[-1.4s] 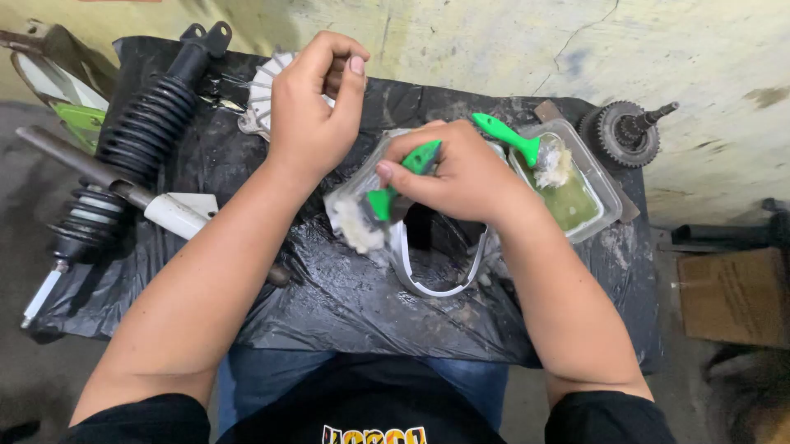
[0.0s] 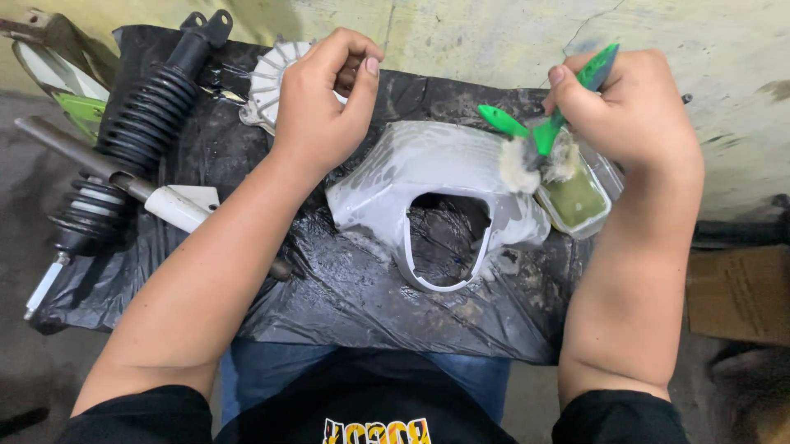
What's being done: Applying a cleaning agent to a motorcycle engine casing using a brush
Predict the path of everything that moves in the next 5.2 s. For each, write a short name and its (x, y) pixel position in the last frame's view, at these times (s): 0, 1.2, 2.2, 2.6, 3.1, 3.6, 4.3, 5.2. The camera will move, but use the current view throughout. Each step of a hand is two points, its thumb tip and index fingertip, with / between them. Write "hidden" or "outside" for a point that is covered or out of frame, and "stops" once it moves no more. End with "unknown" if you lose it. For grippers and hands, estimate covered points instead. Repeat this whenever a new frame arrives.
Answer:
green-handled paintbrush: (552, 123) (404, 218) (522, 162) (538, 134) (536, 162) (547, 214) (528, 227) (527, 272)
left hand: (369, 65)/(375, 66) (372, 70)/(383, 69) (376, 76)/(389, 77) (384, 86)/(394, 88) (387, 90)/(397, 92) (395, 103)/(403, 101) stops
right hand: (561, 78)/(549, 109) (386, 209)/(402, 216) (493, 124)/(533, 150) (532, 95)/(540, 119) (510, 125)/(576, 142) (517, 183)/(567, 209) (505, 196)/(529, 215) (522, 257)/(535, 273)

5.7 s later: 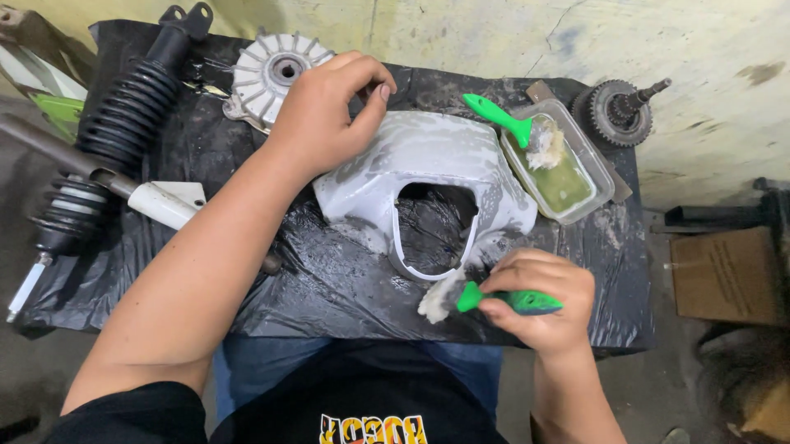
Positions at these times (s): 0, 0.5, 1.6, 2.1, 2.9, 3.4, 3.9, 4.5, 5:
green-handled paintbrush: (484, 298) (432, 287) (540, 232) (546, 236) (554, 208) (527, 259) (489, 277) (432, 205) (480, 163)
left hand: (380, 92)/(387, 93) (379, 92)/(386, 93) (380, 91)/(387, 93) (381, 93)/(388, 95) (391, 124)/(397, 117) (393, 130)/(398, 118) (392, 130)/(397, 119) (380, 129)/(398, 117) (367, 122)/(393, 113)
right hand: (482, 306)/(483, 293) (428, 292)/(434, 290) (555, 227)/(543, 235) (569, 220)/(546, 235) (574, 202)/(557, 216) (530, 242)/(533, 257) (487, 251)/(505, 275) (423, 207)/(430, 215) (477, 120)/(483, 154)

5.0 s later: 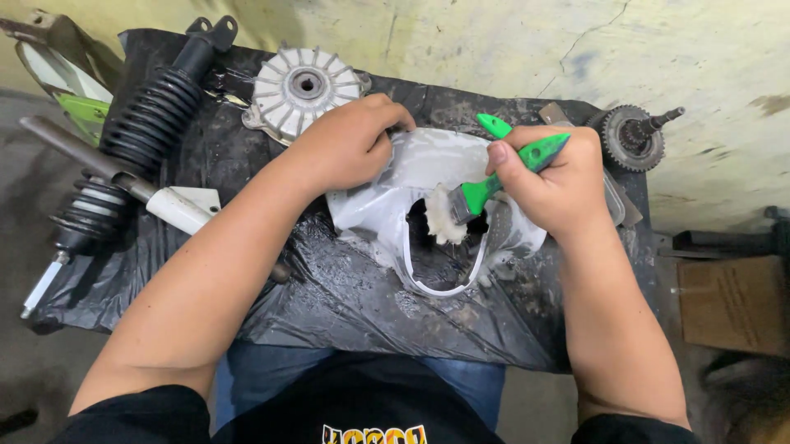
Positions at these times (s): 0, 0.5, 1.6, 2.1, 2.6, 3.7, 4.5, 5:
green-handled paintbrush: (492, 184) (476, 144) (516, 118) (480, 123) (452, 140) (443, 154) (540, 138) (499, 130)
left hand: (382, 139)/(407, 130) (380, 134)/(404, 129) (369, 109)/(386, 102) (371, 105)/(385, 101) (372, 106)/(382, 102) (353, 83)/(380, 71) (378, 86)/(391, 84) (375, 85)/(388, 84)
right hand: (492, 143)/(496, 175) (484, 94)/(476, 136) (525, 64)/(509, 111) (494, 79)/(481, 116) (463, 102)/(458, 140) (442, 117)/(440, 147) (528, 77)/(568, 130) (501, 97)/(490, 120)

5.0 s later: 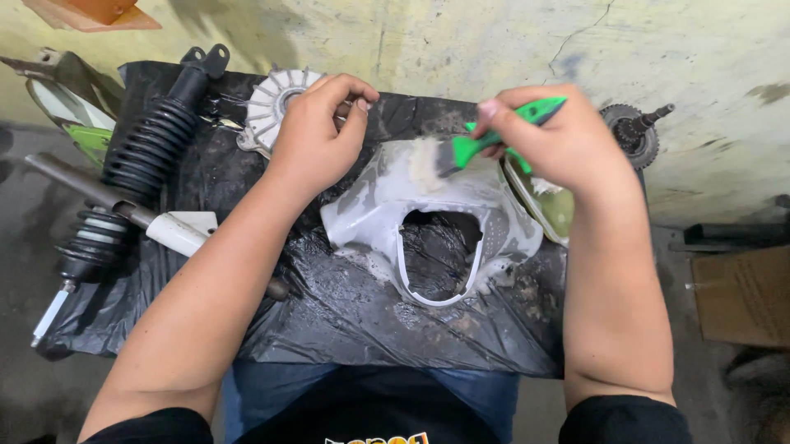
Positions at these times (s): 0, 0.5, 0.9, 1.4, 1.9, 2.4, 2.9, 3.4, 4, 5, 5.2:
green-handled paintbrush: (483, 141) (517, 123) (527, 166) (520, 186) (453, 150) (458, 136) (380, 192) (377, 201) (427, 150) (544, 140) (515, 161)
right hand: (482, 109)/(474, 132) (523, 70)/(510, 117) (495, 122)/(561, 155) (479, 161)/(540, 181) (447, 126)/(447, 140) (458, 90)/(448, 127) (368, 174)/(370, 184) (369, 180)/(368, 195) (421, 137)/(421, 150) (533, 88)/(565, 135) (491, 114)/(544, 153)

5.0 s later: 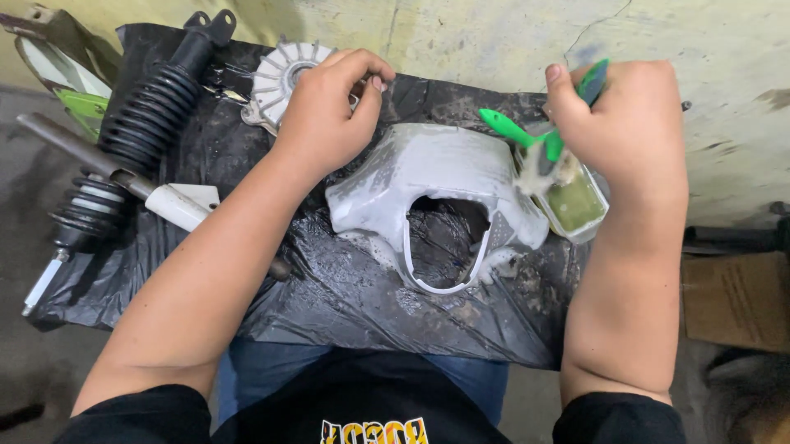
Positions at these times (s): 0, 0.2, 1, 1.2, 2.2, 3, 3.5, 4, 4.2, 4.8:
green-handled paintbrush: (562, 130) (530, 149) (416, 151) (438, 137) (518, 151) (402, 180) (432, 160) (447, 174) (448, 138) (458, 118)
right hand: (555, 74)/(584, 125) (509, 99)/(560, 143) (410, 124)/(412, 140) (431, 98)/(425, 128) (476, 106)/(510, 132) (396, 181)/(402, 180) (427, 149)/(433, 156) (442, 150)/(445, 161) (448, 122)/(453, 127) (457, 103)/(457, 123)

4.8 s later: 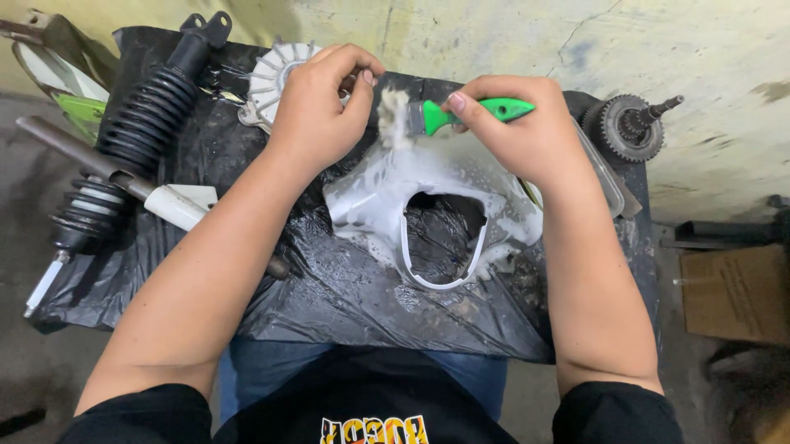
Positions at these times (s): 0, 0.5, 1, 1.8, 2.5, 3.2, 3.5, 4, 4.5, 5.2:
green-handled paintbrush: (452, 115) (471, 103) (459, 109) (452, 127) (468, 126) (463, 138) (478, 102) (463, 126) (463, 127) (470, 118)
right hand: (451, 100)/(452, 119) (470, 89)/(469, 104) (450, 106)/(455, 111) (443, 135)/(452, 128) (474, 119)/(480, 125) (462, 163)/(449, 153) (468, 118)/(467, 113) (449, 147)/(449, 144) (451, 141)/(444, 125) (467, 110)/(455, 116)

